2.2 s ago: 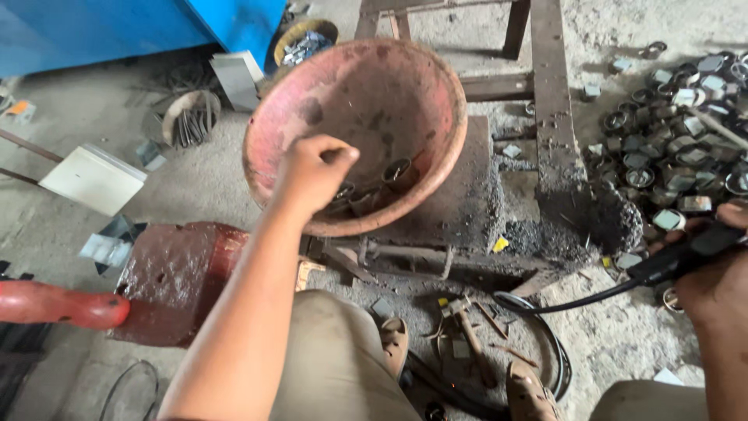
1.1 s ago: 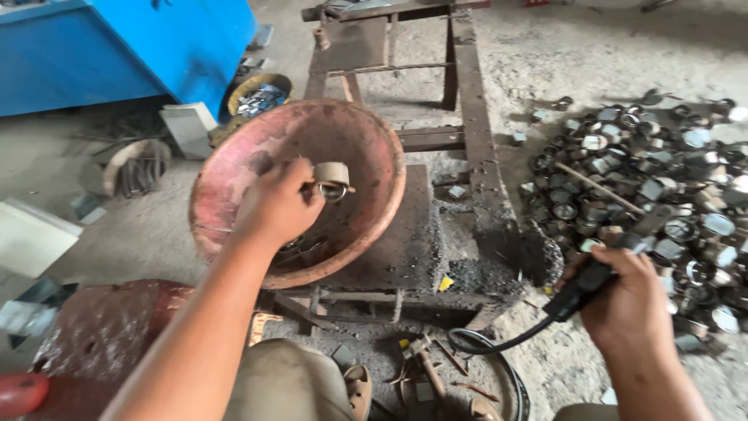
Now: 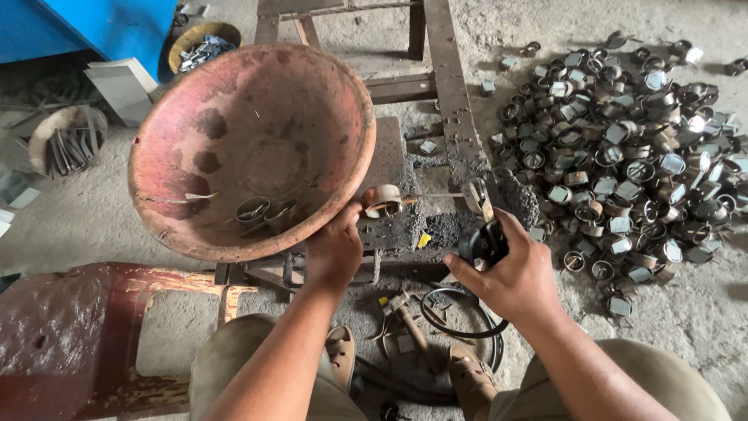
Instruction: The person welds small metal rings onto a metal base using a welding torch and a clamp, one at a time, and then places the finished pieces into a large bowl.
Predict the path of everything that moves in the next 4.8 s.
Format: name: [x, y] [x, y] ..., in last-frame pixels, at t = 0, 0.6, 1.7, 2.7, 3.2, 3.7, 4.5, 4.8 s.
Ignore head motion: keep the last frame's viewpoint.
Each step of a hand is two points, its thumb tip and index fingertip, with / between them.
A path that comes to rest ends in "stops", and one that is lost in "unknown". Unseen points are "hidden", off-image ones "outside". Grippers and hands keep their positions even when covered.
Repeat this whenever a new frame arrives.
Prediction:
black welding electrode holder: [484, 232] [475, 241] [473, 239] [475, 237] [535, 221] [573, 213] [623, 245] [577, 249]
left hand: [353, 219]/[357, 207] [354, 221]/[355, 205] [355, 222]/[356, 205] [354, 220]/[361, 197] [364, 219]/[359, 214] [367, 202]/[365, 194] [519, 218]/[515, 179] [350, 213]/[350, 194]
right hand: [451, 260]/[482, 233] [443, 269]/[478, 219] [441, 274]/[481, 222] [442, 264]/[464, 241] [516, 206]/[537, 193] [554, 196]/[579, 179] [598, 235]/[638, 219] [602, 225]/[597, 231]

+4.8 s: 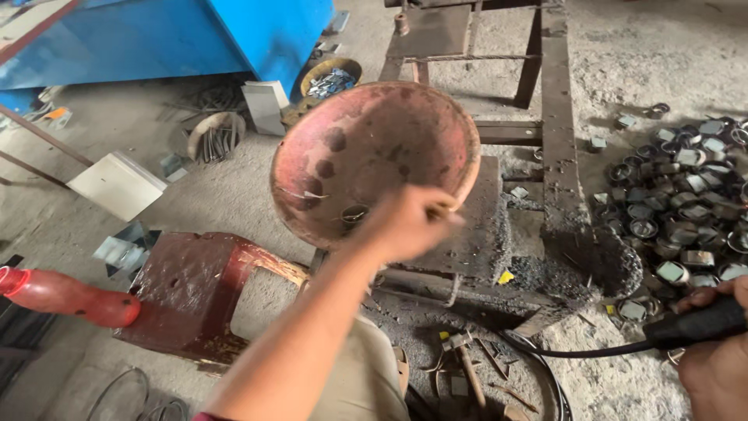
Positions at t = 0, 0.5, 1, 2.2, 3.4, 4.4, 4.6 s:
black welding electrode holder: [699, 323] [688, 304] [670, 285] [581, 281] [576, 279] [577, 283] [571, 280]
metal ring with pin: [354, 216] [354, 216] [404, 170] [484, 229] stops
left hand: [451, 227]/[453, 211] [357, 213]/[345, 211] [383, 182]/[386, 167] [456, 238]/[460, 224] [461, 237]/[463, 224] [454, 240]/[457, 224] [457, 240]/[461, 220]
right hand: [738, 302]/[730, 308] [692, 274]/[724, 257] [651, 267]/[686, 251] [542, 289]/[582, 272] [538, 289]/[576, 271] stops

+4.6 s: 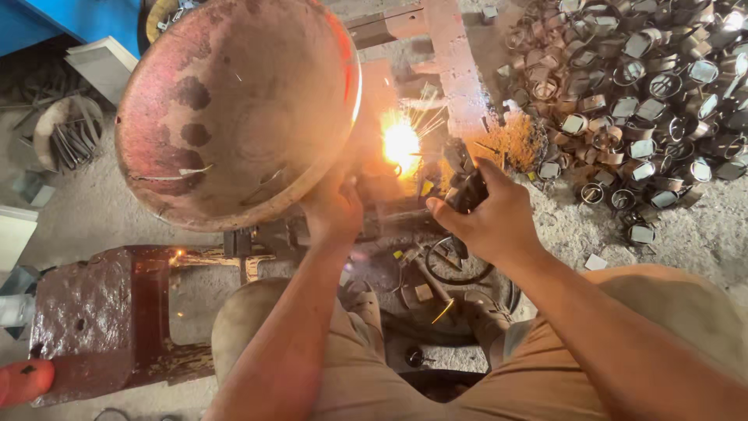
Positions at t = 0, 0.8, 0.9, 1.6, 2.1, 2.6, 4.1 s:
black welding electrode holder: [465, 182] [627, 136] [630, 140] [614, 140] [610, 143] [601, 148] hidden
metal ring with pin: [376, 158] [445, 208] [481, 150] hidden hidden hidden hidden
metal ring with pin: [275, 180] [275, 180] [275, 180] [253, 170] [239, 163] [391, 172] hidden
left hand: [351, 178]/[348, 154] [440, 163]/[445, 150] [464, 100]/[474, 54] [304, 180]/[295, 173] [277, 155]/[266, 152] [406, 171]/[389, 154] unknown
right hand: [434, 206]/[464, 169] [572, 129]/[622, 98] [586, 122]/[643, 93] [576, 129]/[613, 108] [569, 135]/[605, 109] [556, 146]/[595, 115] [499, 154]/[512, 149]

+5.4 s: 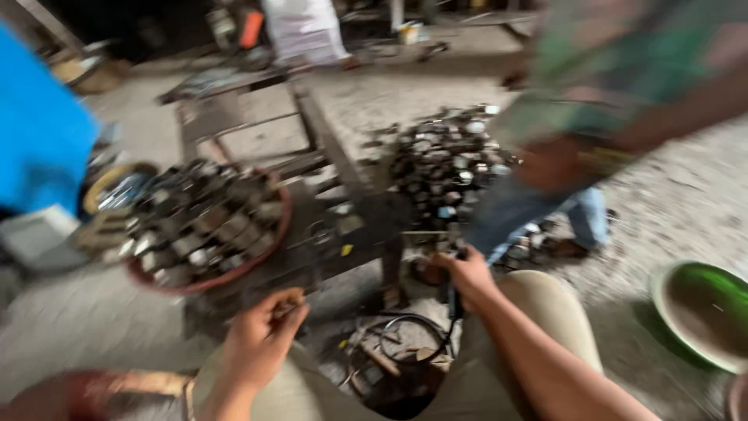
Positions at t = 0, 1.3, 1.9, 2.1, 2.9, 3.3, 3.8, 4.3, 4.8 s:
black welding electrode holder: [456, 275] [353, 268] [351, 264] [348, 250] [337, 262] stops
metal ring with pin: [321, 235] [287, 283] [281, 275] [278, 275] stops
left hand: [302, 307]/[301, 296] [271, 305]/[275, 300] [274, 290]/[266, 288] [273, 292]/[267, 288] [260, 295]/[257, 285] stops
right hand: [435, 254]/[443, 249] [340, 258]/[339, 249] [335, 258]/[339, 249] [331, 257]/[340, 240] [324, 284]/[344, 263] stops

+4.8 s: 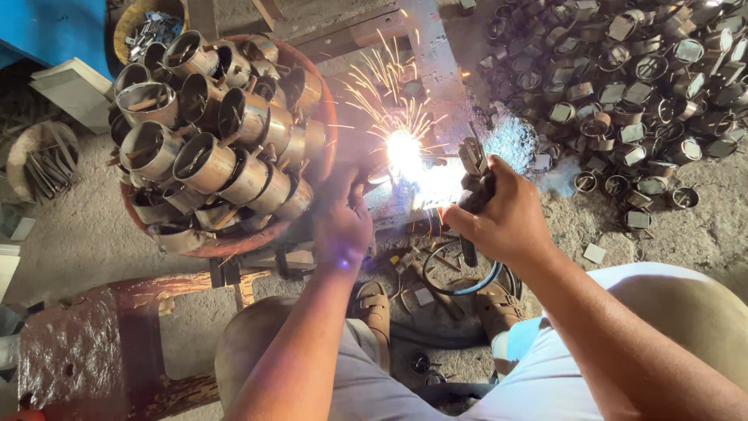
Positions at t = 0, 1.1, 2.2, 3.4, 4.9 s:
black welding electrode holder: [475, 189] [473, 188] [488, 178] [624, 139] [589, 140]
red basin heaped with metal rings: [224, 147] [224, 147] [224, 147] [224, 147] [208, 167]
left hand: [356, 186]/[354, 168] [361, 191]/[356, 175] [360, 192]/[355, 184] [366, 185]/[365, 171] [193, 235]/[171, 220]
right hand: [447, 211]/[475, 191] [442, 207]/[479, 170] [466, 185]/[484, 166] [664, 105]/[649, 107] [629, 99]/[621, 99]

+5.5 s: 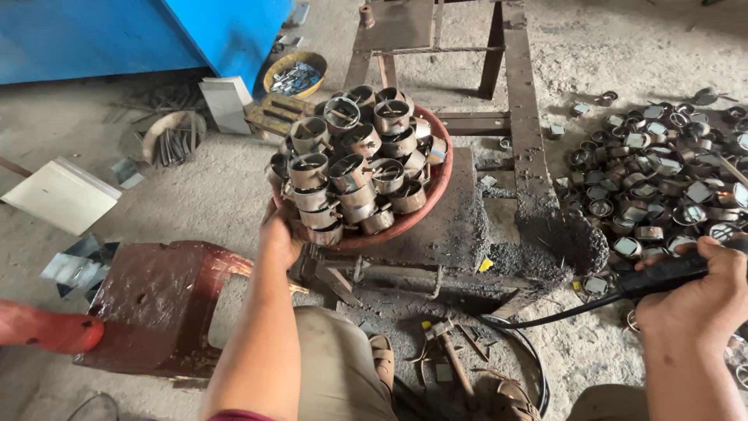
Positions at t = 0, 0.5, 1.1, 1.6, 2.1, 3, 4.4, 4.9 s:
black welding electrode holder: [666, 275] [664, 279] [654, 285] hidden hidden [579, 272] [539, 291] [533, 291]
red basin heaped with metal rings: [362, 173] [378, 180] stops
left hand: [289, 205]/[287, 187] [259, 190]/[254, 186] [317, 129]/[311, 132] [323, 121]/[331, 101] [472, 256]/[469, 251] [440, 252]/[437, 244] [431, 250]/[435, 239] [432, 251]/[435, 240]
right hand: [705, 254]/[705, 247] [702, 250]/[693, 249] [683, 259]/[675, 264] unknown

